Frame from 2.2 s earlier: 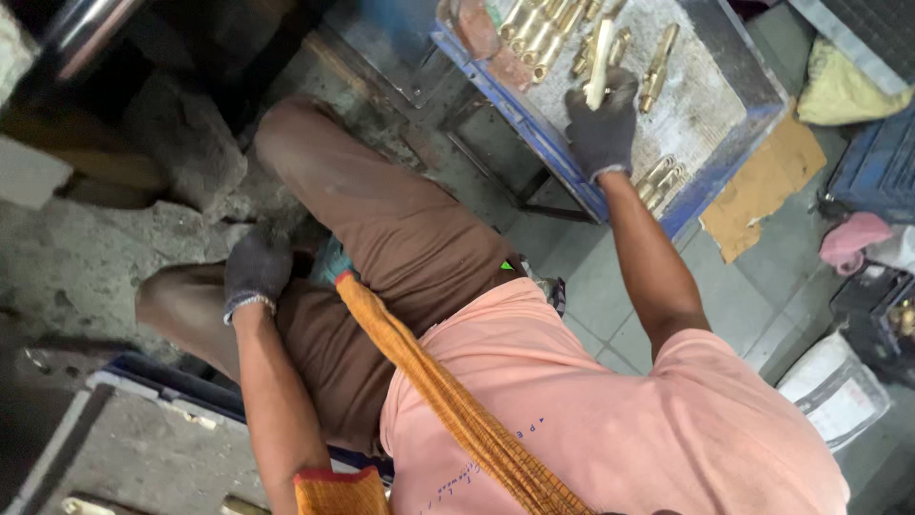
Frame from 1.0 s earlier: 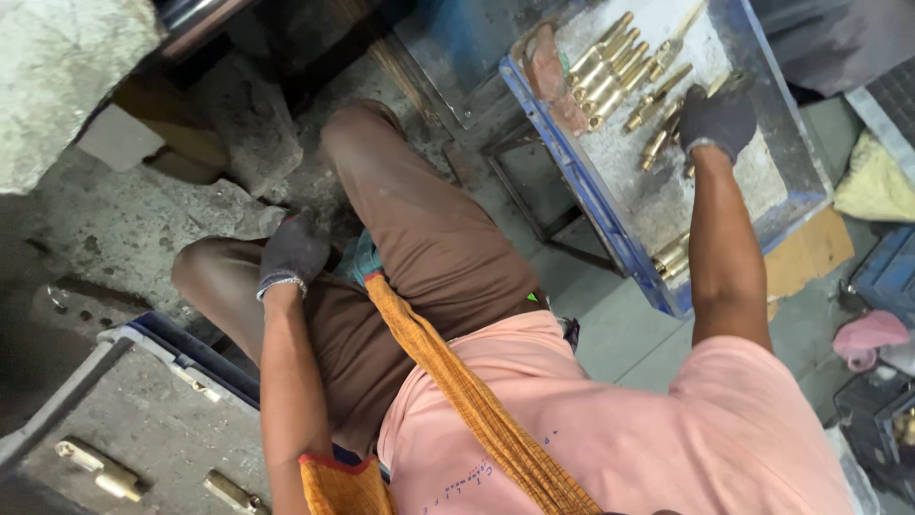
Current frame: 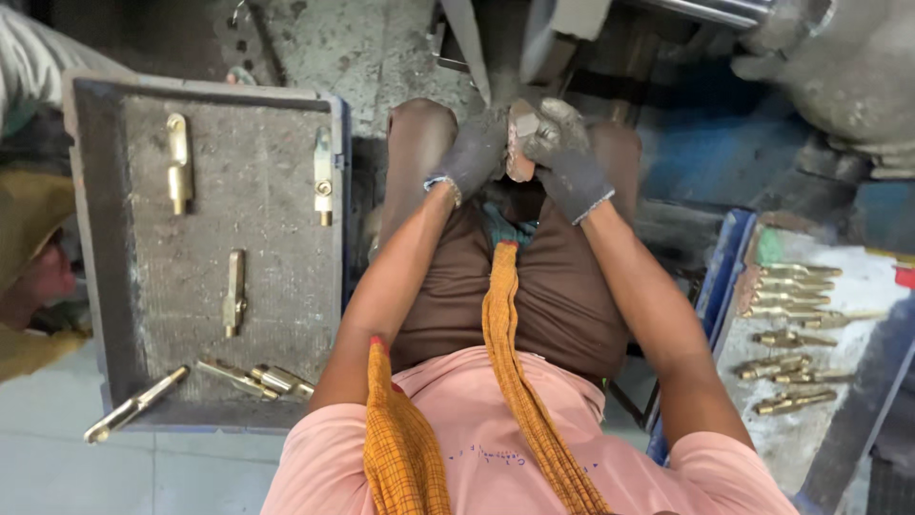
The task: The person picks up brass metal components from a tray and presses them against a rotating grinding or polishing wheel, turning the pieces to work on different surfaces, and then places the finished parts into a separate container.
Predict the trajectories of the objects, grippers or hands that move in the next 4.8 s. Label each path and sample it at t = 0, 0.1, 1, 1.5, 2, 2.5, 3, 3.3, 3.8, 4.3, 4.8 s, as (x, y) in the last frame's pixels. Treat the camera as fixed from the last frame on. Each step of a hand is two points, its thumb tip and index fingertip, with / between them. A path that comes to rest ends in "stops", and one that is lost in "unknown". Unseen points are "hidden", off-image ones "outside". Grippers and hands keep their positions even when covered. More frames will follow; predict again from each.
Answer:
reddish polishing compound bar: (522, 140) (515, 134) (795, 189) (822, 251) (786, 194) stops
brass valve fitting: (179, 163) (179, 163) (179, 163) (179, 163) (179, 163) (179, 163) (144, 204) (440, 154) (559, 115) (551, 47) (541, 55)
left hand: (500, 129)/(504, 135) (499, 125)/(503, 101) (522, 170)/(520, 165) (565, 180)/(560, 178) (304, 161)/(305, 149) (178, 213)/(160, 218) (132, 195)/(151, 215) (379, 139)/(381, 133) (507, 83)/(521, 82) (498, 24)/(505, 22) (487, 29)/(494, 34)
right hand: (530, 144)/(544, 102) (524, 140)/(536, 103) (790, 173)/(808, 172) (782, 241)/(802, 244) (616, 152)/(635, 135) (510, 170)/(519, 134) (513, 167)/(521, 135) (526, 181)/(551, 110) (576, 136)/(591, 105) (563, 58)/(565, 34) (544, 66)/(558, 44)

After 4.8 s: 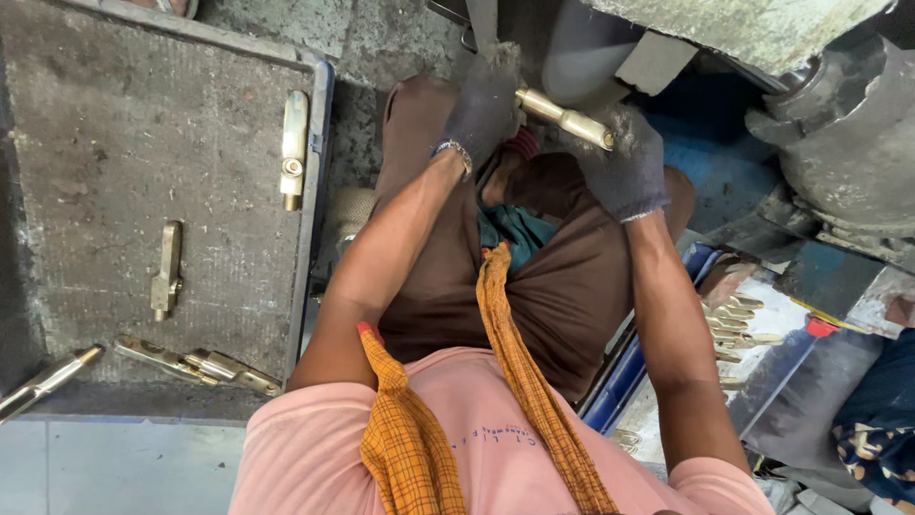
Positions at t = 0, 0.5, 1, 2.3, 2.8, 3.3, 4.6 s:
brass valve fitting: (565, 120) (576, 127) (570, 120) (573, 177) (552, 126) (540, 120) (531, 117)
left hand: (512, 67)/(515, 70) (526, 105)/(527, 66) (525, 91)/(527, 86) (545, 146)/(555, 107) (550, 83)/(534, 46) (503, 83)/(503, 54) (494, 77)/(492, 56)
right hand: (569, 140)/(591, 124) (586, 148)/(602, 129) (605, 146)/(603, 142) (571, 195)/(595, 174) (554, 136)/(569, 121) (547, 136)/(567, 115) (570, 120)/(571, 128)

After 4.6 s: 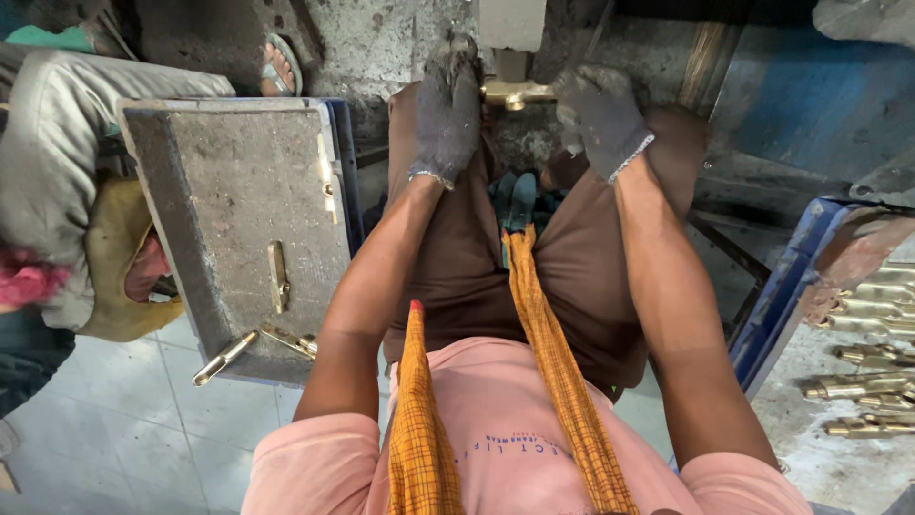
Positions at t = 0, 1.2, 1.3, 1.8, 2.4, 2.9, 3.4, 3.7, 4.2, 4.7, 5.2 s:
brass valve fitting: (519, 93) (561, 64) (557, 75) (548, 80) (597, 95) (594, 78) (572, 77) (568, 79) (571, 64) (584, 177) (608, 85)
left hand: (463, 72)/(461, 53) (490, 57)/(479, 48) (489, 44)/(488, 26) (496, 62)/(497, 48) (530, 70)/(538, 62) (540, 73)/(529, 39) (521, 49)/(516, 30) (520, 55)/(527, 27) (510, 27)/(516, 18) (530, 107)/(537, 104) (574, 49)/(595, 50)
right hand: (560, 82)/(563, 90) (579, 79)/(587, 50) (574, 90)/(584, 63) (595, 79)/(587, 84) (610, 119)/(613, 87) (593, 90)/(598, 72) (605, 87)/(608, 80) (605, 82)/(611, 96) (610, 49)/(613, 67) (592, 220)/(617, 182) (609, 142)/(602, 130)

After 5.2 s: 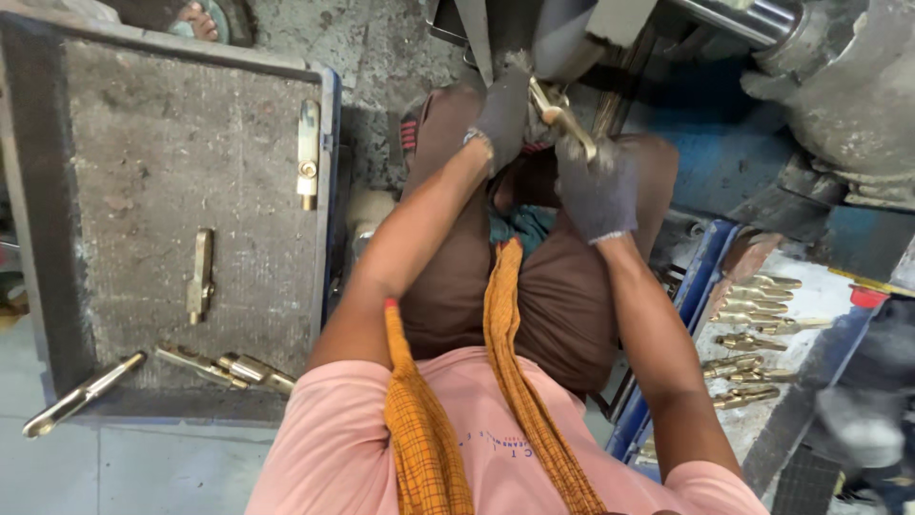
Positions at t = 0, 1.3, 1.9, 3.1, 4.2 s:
brass valve fitting: (560, 117) (528, 89) (555, 217) (530, 94) (537, 187)
left hand: (526, 80)/(543, 87) (502, 64)/(520, 74) (538, 144)/(561, 152) (508, 79)/(524, 89) (522, 137)/(533, 120)
right hand: (566, 164)/(564, 152) (520, 93)/(517, 84) (523, 271)/(539, 251) (523, 100)/(525, 93) (543, 241)/(579, 208)

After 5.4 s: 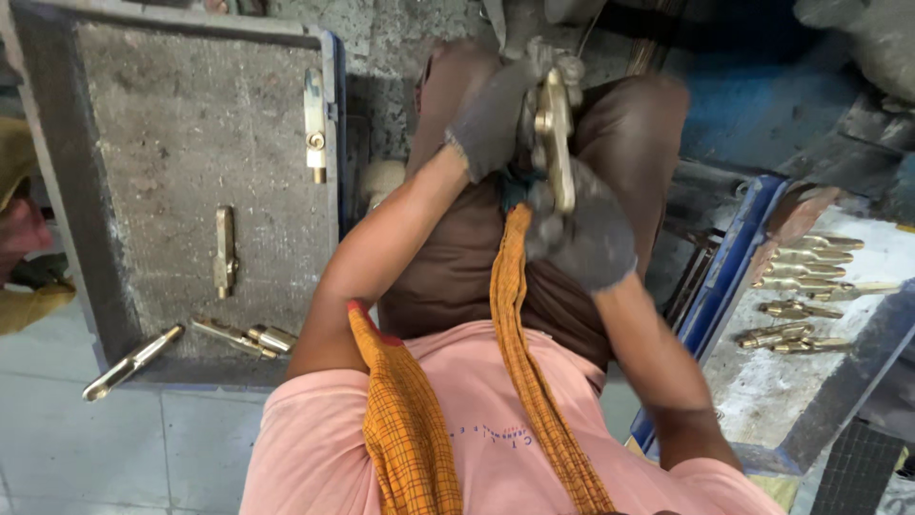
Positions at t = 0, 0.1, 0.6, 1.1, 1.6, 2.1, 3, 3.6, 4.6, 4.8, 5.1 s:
brass valve fitting: (556, 139) (554, 99) (544, 78) (549, 75) (546, 57) (547, 140) (537, 55) (543, 37) (567, 65) (562, 51) (557, 49)
left hand: (540, 64)/(563, 81) (535, 38)/(555, 61) (526, 23)/(556, 41) (526, 27)/(551, 51) (530, 27)/(545, 37) (573, 68)/(588, 92) (520, 9)/(534, 36) (531, 21)/(548, 30) (506, 51)/(510, 42) (505, 40)/(509, 34) (500, 45)/(501, 24)
right hand: (533, 221)/(541, 170) (573, 135)/(547, 117) (548, 75)/(526, 67) (543, 55)/(525, 48) (521, 74)/(520, 59) (513, 184)/(510, 157) (516, 91)/(526, 78) (536, 44)/(526, 54) (633, 38)/(606, 56) (620, 24)/(600, 38) (604, 20)/(586, 32)

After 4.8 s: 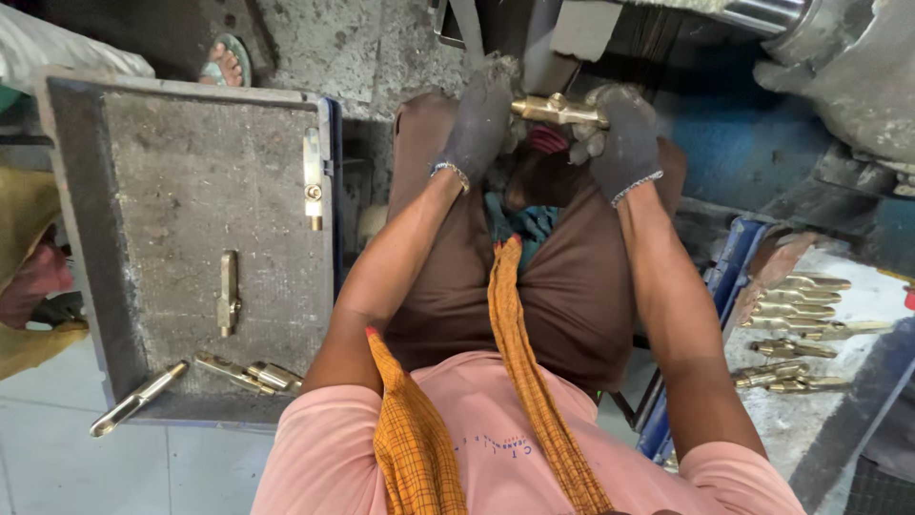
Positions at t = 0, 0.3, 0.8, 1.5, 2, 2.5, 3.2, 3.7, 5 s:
brass valve fitting: (559, 112) (554, 110) (558, 111) (552, 170) (532, 108) (525, 113) (532, 95) (573, 227) (544, 140)
left hand: (506, 101)/(510, 96) (501, 107)/(502, 89) (508, 101)/(508, 68) (504, 149)/(510, 131) (478, 97)/(486, 96) (479, 117)/(483, 77) (486, 74)/(491, 84) (516, 226)/(524, 218) (527, 138)/(541, 133)
right hand: (611, 90)/(593, 102) (596, 85)/(580, 96) (604, 96)/(590, 104) (602, 163)/(582, 179) (570, 97)/(557, 110) (574, 106)/(556, 114) (582, 72)/(560, 77) (566, 242)/(557, 223) (535, 148)/(521, 145)

